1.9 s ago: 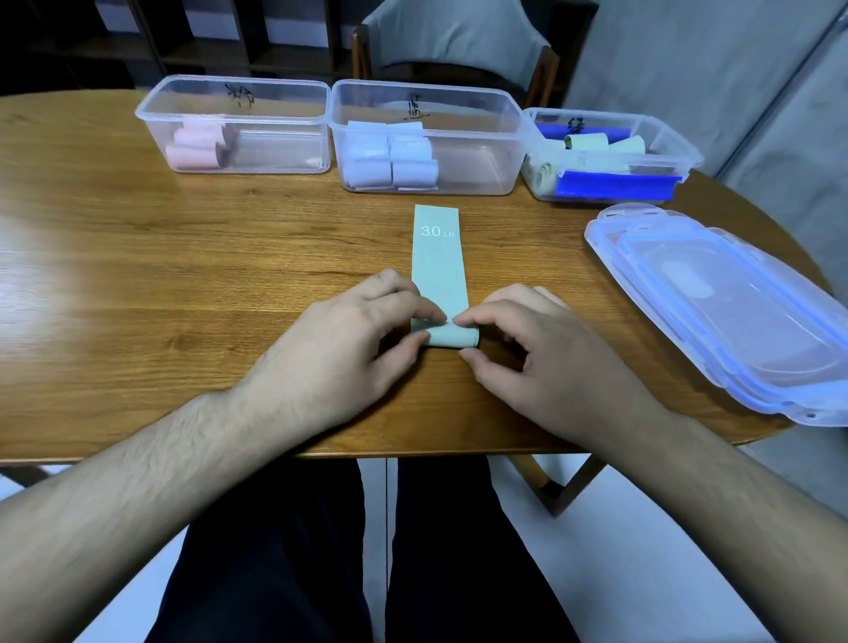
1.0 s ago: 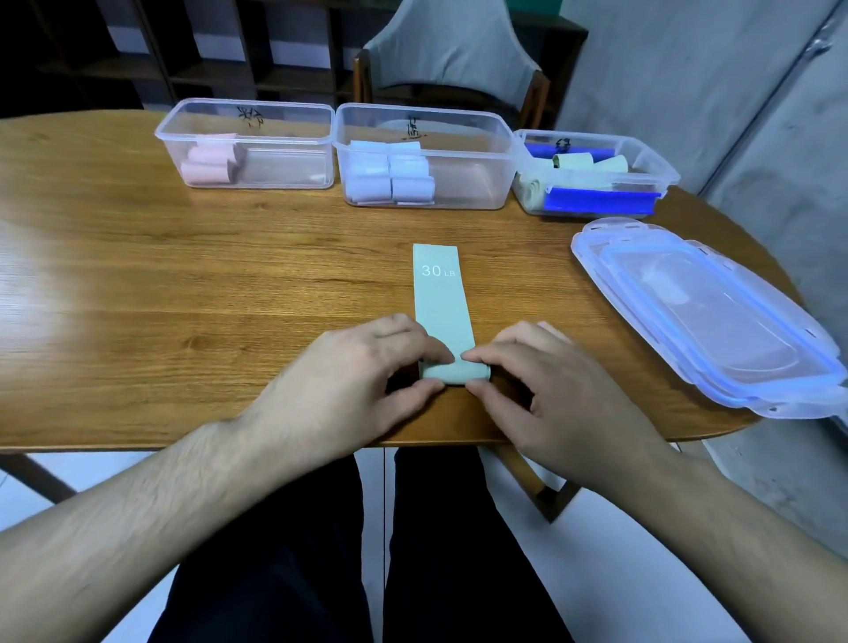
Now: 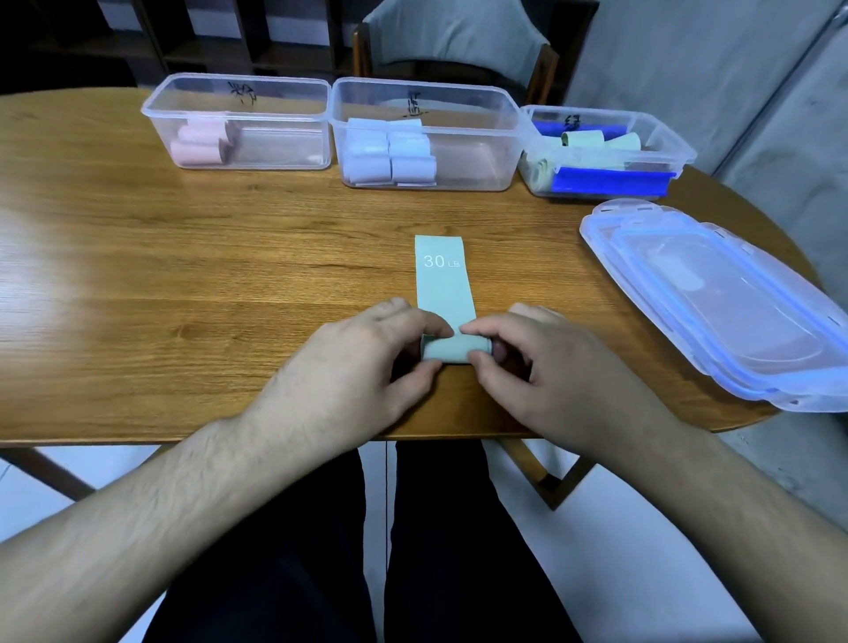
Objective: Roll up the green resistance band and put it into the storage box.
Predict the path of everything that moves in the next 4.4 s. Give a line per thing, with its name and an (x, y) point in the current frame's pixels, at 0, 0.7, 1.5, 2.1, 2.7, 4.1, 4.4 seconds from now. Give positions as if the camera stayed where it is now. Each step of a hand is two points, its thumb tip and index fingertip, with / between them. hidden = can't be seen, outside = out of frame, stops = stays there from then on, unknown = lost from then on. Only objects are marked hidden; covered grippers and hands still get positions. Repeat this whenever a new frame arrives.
green resistance band: (448, 305) (446, 297) (446, 333) (444, 322) (445, 312) (453, 362) (455, 357)
left hand: (437, 365)/(445, 333) (457, 354)/(455, 311) (449, 384)/(458, 350) (433, 373)/(440, 336) (426, 351)/(437, 315) (439, 389)/(449, 350) (441, 373)/(452, 329)
right hand: (469, 355)/(452, 327) (458, 350)/(464, 325) (461, 387)/(454, 352) (462, 369)/(458, 341) (461, 352)/(453, 321) (467, 395)/(463, 362) (468, 391)/(466, 355)

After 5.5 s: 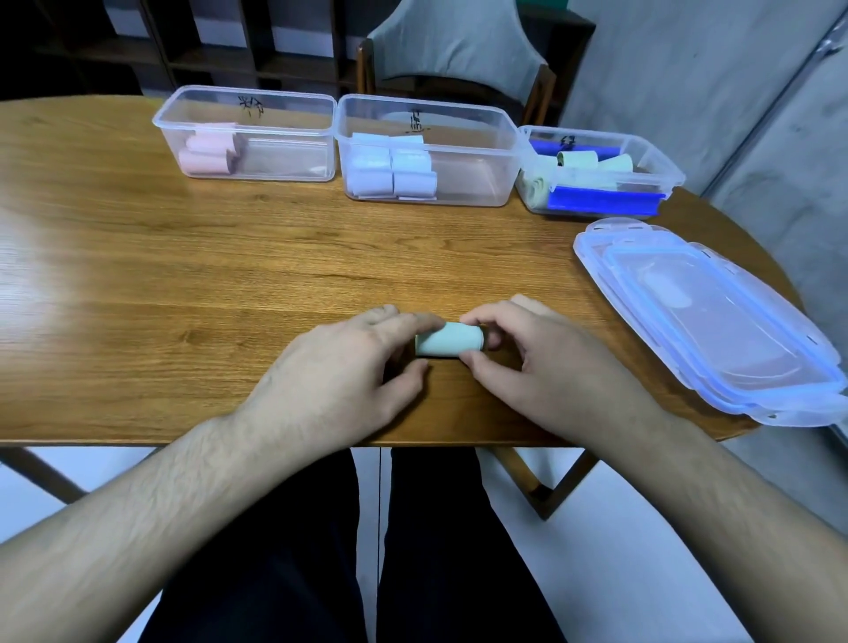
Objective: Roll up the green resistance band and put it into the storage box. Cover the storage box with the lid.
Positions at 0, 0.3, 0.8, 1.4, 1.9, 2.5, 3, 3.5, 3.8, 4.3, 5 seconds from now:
green resistance band: (449, 339) (449, 335) (471, 284) (590, 213) (685, 114) (657, 123) (648, 161) (621, 182) (616, 183) (618, 183) (616, 165)
left hand: (434, 366)/(450, 318) (424, 352)/(447, 306) (469, 297)/(457, 256) (601, 243)/(588, 187) (711, 124)/(707, 109) (659, 130)/(652, 133) (653, 161)/(641, 142) (623, 150)/(625, 153) (614, 152)/(621, 152) (615, 151)/(624, 151) (650, 137)/(654, 140)
right hand: (464, 354)/(455, 325) (455, 356)/(446, 319) (457, 313)/(493, 280) (557, 283)/(589, 179) (654, 143)/(673, 86) (631, 136)/(640, 114) (637, 173)/(630, 153) (630, 182)/(623, 174) (618, 188)/(615, 170) (626, 185)/(622, 171) (669, 153)/(659, 153)

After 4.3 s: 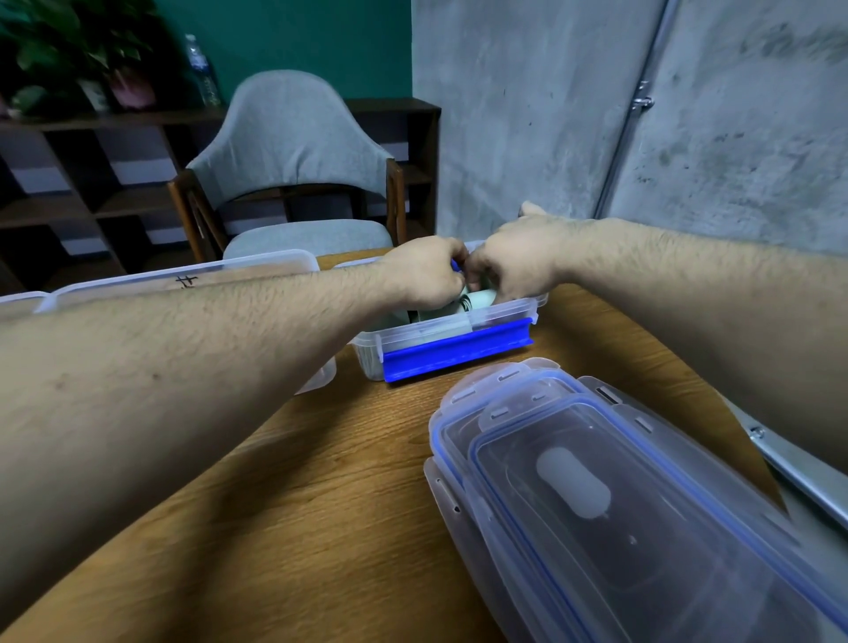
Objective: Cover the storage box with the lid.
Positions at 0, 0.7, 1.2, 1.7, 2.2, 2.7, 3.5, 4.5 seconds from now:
green resistance band: (478, 300) (468, 280) stops
smaller blue-rimmed clear lid: (647, 530) (647, 530) (647, 530) (690, 632) hidden outside outside outside
clear box of pink bands: (20, 302) (20, 302) (20, 302) (20, 302) (20, 302) (20, 302) (55, 374) outside
left hand: (457, 271)/(471, 265) (482, 268)/(490, 266) (504, 475)/(519, 429) outside unknown
right hand: (485, 306)/(477, 287) (513, 281)/(502, 278) (633, 434)/(650, 415) (742, 585)/(694, 547) (737, 577)/(626, 510) (9, 474)/(4, 479) outside outside

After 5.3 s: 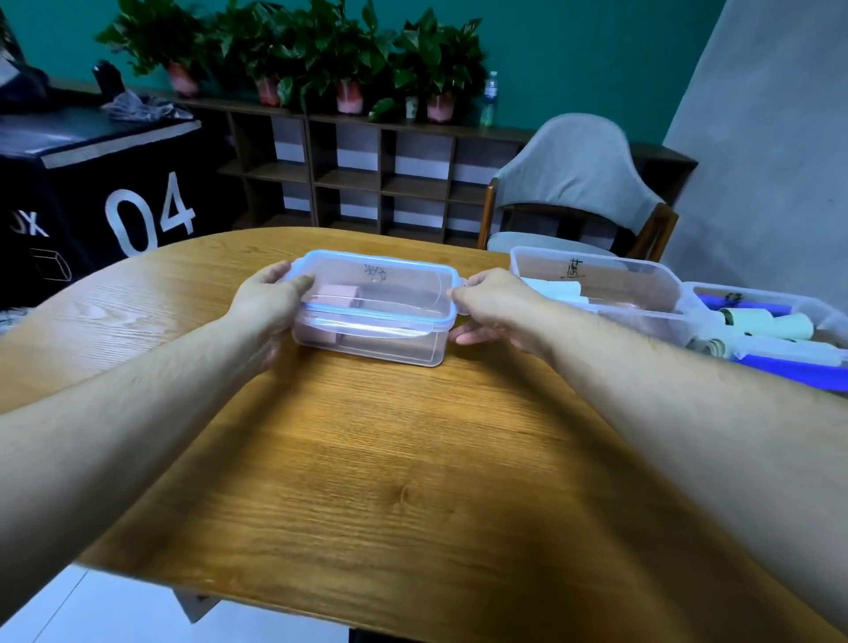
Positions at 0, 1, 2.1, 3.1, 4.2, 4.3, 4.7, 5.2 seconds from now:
larger blue-rimmed clear lid: outside outside outside outside outside outside (763, 380) (648, 288)
clear box of pink bands: (372, 322) (373, 321) (390, 323) (383, 309) stops
left hand: (308, 273)/(288, 262) (323, 267)/(302, 258) (392, 328)/(402, 287) (663, 446)/(670, 439) (770, 419)/(808, 393) (742, 409)/(781, 383) (628, 292)/(643, 322) (570, 268)/(553, 254)
right hand: (451, 292)/(456, 292) (457, 300)/(454, 293) (428, 269)/(411, 257) (698, 410)/(656, 402) outside outside outside (807, 282)/(808, 293)

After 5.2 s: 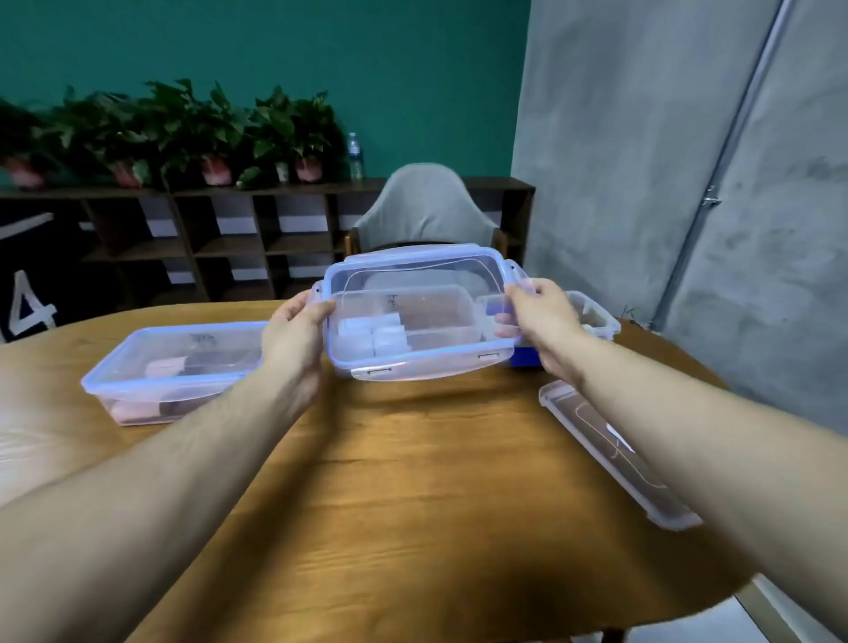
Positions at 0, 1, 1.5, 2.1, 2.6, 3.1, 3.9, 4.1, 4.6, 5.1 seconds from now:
larger blue-rimmed clear lid: (417, 312) (398, 337) (394, 337) (396, 337) (397, 339) (403, 339) (381, 334) (370, 329) stops
clear lid with sticker: (620, 451) (620, 451) (620, 451) (620, 451) (620, 451) (620, 451) (620, 451) (620, 451) (612, 430) (632, 439)
clear box of blue bands: (404, 325) (398, 371) (395, 371) (396, 371) (397, 373) (404, 375) (386, 370) (376, 365) (364, 363) (364, 363)
left hand: (337, 310)/(330, 299) (312, 328)/(308, 316) (311, 316)/(312, 311) (319, 319)/(317, 314) (315, 325)/(312, 316) (405, 370)/(408, 336) (384, 373)/(403, 336) (413, 376)/(421, 346) (578, 474)/(609, 437) (647, 471)/(632, 452)
right hand: (513, 287)/(512, 295) (491, 335)/(478, 325) (488, 326)/(476, 320) (486, 330)/(476, 320) (501, 346)/(492, 345) (452, 325)/(433, 305) (387, 291)/(380, 290) (430, 298)/(409, 295) (624, 458)/(607, 441) (738, 519)/(711, 489)

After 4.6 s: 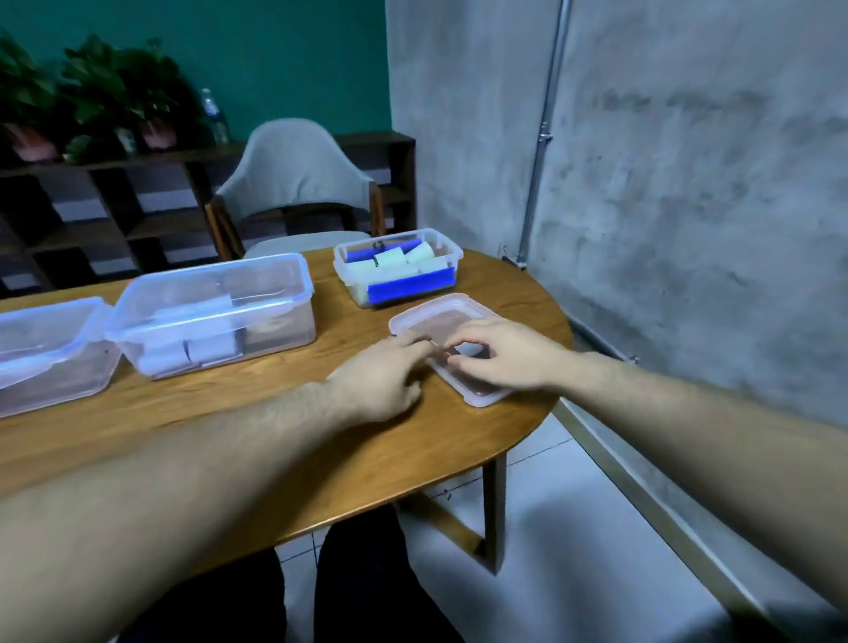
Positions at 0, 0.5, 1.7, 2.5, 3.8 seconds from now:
clear lid with sticker: (454, 343) (478, 350) (400, 235) (413, 263) (410, 271)
clear box with blue latches: (399, 268) (399, 268) (399, 268) (417, 292) (424, 300)
left hand: (419, 382)/(444, 347) (456, 364)/(455, 354) (350, 233)/(347, 227) (359, 271)/(344, 262) (424, 296)/(428, 272)
right hand: (451, 361)/(442, 351) (529, 387)/(513, 369) (450, 230)/(443, 226) (470, 250)/(460, 256) (390, 237)/(410, 249)

